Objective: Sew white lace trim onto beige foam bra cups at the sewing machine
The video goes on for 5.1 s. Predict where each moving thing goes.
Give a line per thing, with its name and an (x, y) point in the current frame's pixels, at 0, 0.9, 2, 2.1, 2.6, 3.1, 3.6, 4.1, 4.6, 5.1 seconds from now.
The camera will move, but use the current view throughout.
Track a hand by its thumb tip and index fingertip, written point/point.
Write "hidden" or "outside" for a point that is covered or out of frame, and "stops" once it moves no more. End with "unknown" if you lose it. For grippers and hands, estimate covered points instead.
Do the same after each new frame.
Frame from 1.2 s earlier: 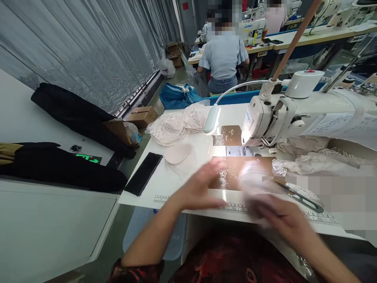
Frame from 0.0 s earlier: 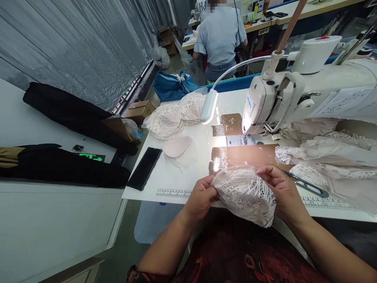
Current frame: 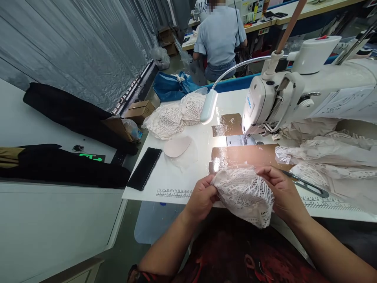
beige foam bra cup with white lace: (244, 195) (261, 181) (235, 197) (236, 196) (237, 195) (231, 168) (227, 153) (228, 149) (229, 143) (227, 140)
left hand: (222, 191)/(223, 188) (222, 200)/(213, 207) (238, 184)/(237, 187) (239, 183)/(236, 187) (246, 182)/(242, 187) (207, 141)/(204, 148) (248, 164)/(245, 164) (245, 152)/(244, 154) (243, 146)/(245, 143) (240, 144)/(241, 139)
right hand: (256, 177)/(258, 179) (268, 170)/(271, 173) (240, 180)/(246, 188) (241, 179)/(241, 179) (248, 178)/(249, 182) (275, 163)/(270, 158) (256, 158)/(246, 160) (259, 161)/(245, 158) (259, 154)/(244, 148) (261, 156)/(244, 149)

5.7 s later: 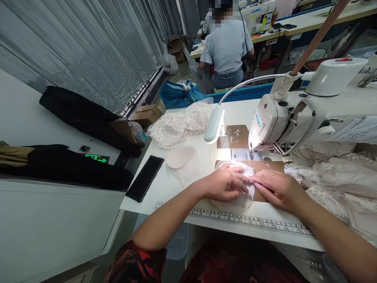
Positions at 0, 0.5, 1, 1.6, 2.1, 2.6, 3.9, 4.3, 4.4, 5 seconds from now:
beige foam bra cup with white lace: (233, 186) (237, 189) (242, 187) (239, 180) (234, 172) (235, 173) (233, 172) (233, 172) (234, 172) (232, 164)
left hand: (238, 191)/(249, 195) (235, 170)/(238, 165) (246, 173)/(250, 165) (242, 169)/(250, 158) (246, 172)/(241, 176) (243, 176)/(246, 174) (243, 179)/(252, 171) (242, 178)/(251, 171) (242, 178)/(251, 171) (239, 168)/(249, 160)
right hand: (258, 185)/(247, 179) (256, 191)/(256, 195) (266, 175)/(253, 168) (268, 172)/(254, 164) (268, 172)/(260, 170) (270, 187)/(256, 185) (276, 190)/(257, 182) (275, 188)/(258, 182) (274, 187)/(258, 183) (266, 176)/(255, 175)

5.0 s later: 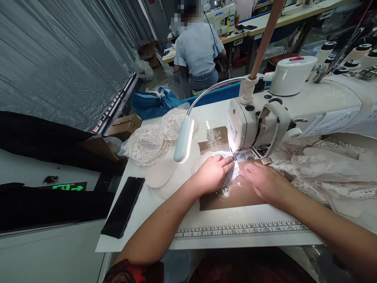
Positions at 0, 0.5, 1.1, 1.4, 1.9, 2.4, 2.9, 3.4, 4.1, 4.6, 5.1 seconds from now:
beige foam bra cup with white lace: (218, 171) (215, 161) (214, 160) (214, 161) (223, 182) (223, 181) (221, 174) (221, 171) (218, 161) stops
left hand: (225, 174)/(234, 163) (226, 171)/(235, 166) (223, 165)/(232, 158) (222, 165)/(226, 158) (232, 176)/(224, 180) (232, 176)/(235, 166) (230, 176)/(233, 174) (233, 174)/(236, 166) (231, 169)/(235, 163) (235, 179)/(235, 169) (232, 176)/(236, 166)
right hand: (252, 177)/(242, 178) (254, 174)/(237, 168) (252, 171)/(236, 164) (252, 169)/(236, 164) (253, 169)/(240, 167) (251, 172)/(236, 166) (249, 182)/(236, 181) (251, 172)/(236, 165) (249, 171)/(235, 166) (249, 167)/(238, 163) (250, 171)/(236, 165)

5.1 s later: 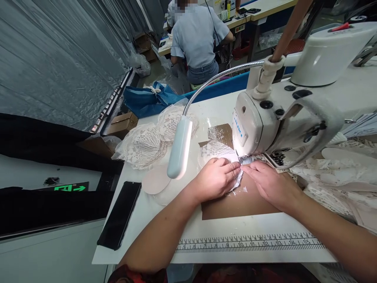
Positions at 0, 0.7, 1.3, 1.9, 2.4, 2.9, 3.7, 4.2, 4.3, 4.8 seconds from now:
beige foam bra cup with white lace: (221, 163) (221, 165) (221, 165) (221, 162) (220, 161) (218, 158) (213, 153) (204, 150) stops
beige foam bra cup with white lace: (156, 181) (156, 181) (156, 181) (156, 181) (156, 181) (156, 181) (156, 181) (170, 205) (176, 210) (255, 219)
left hand: (238, 181)/(241, 170) (239, 182)/(236, 177) (242, 184)/(241, 179) (242, 181)/(241, 176) (241, 180)/(240, 173) (239, 175)/(240, 168) (213, 158)/(207, 145) (166, 210)/(174, 198) (177, 211)/(185, 198) (243, 194)/(238, 184)
right hand: (258, 175)/(241, 167) (260, 175)/(243, 168) (260, 176)/(246, 172) (257, 177)/(242, 171) (256, 176)/(240, 170) (259, 174)/(242, 167) (253, 179)/(243, 173) (254, 179)/(244, 174) (254, 179)/(244, 173) (258, 178)/(248, 174)

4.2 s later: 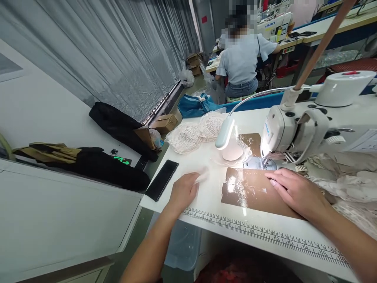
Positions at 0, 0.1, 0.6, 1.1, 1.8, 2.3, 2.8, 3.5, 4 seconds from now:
beige foam bra cup with white lace: (199, 180) (205, 181) (269, 207) (263, 199) (265, 196) (258, 191) (250, 181) (248, 180) (246, 177)
left hand: (196, 183)/(202, 177) (206, 182)/(212, 177) (262, 186)/(259, 178) (262, 186)/(251, 189) (269, 186)/(268, 184) (263, 187)/(262, 169) (253, 177)/(261, 169) (261, 185)/(262, 176) (258, 179)/(259, 171)
right hand: (274, 180)/(266, 176) (275, 180)/(266, 175) (279, 178)/(270, 175) (282, 176)/(272, 176) (275, 184)/(268, 184) (273, 178)/(266, 173) (274, 175)/(267, 171) (280, 181)/(265, 177) (280, 180)/(264, 172)

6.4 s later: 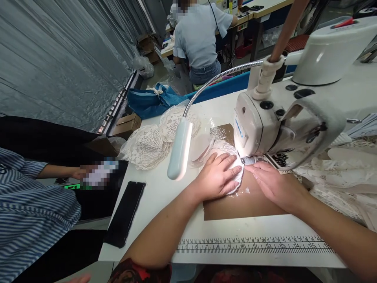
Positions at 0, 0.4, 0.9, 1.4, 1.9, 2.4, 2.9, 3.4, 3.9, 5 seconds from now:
beige foam bra cup with white lace: (223, 166) (223, 165) (223, 165) (224, 166) (223, 166) (223, 166) (224, 166) (224, 166) (223, 165) (219, 159)
left hand: (239, 183)/(242, 168) (240, 188)/(234, 179) (233, 176)/(228, 182) (241, 186)/(244, 173) (242, 181)/(242, 165) (240, 185)/(245, 176) (239, 185)/(246, 179) (238, 188)/(247, 182) (238, 178)/(244, 168) (237, 174)/(233, 162)
right hand: (259, 174)/(244, 168) (259, 174)/(245, 170) (259, 177)/(242, 171) (264, 182)/(245, 175) (263, 175)/(246, 168) (264, 187)/(246, 184) (265, 187)/(247, 186) (262, 183)/(246, 182) (264, 186)/(250, 188) (264, 175)/(247, 168)

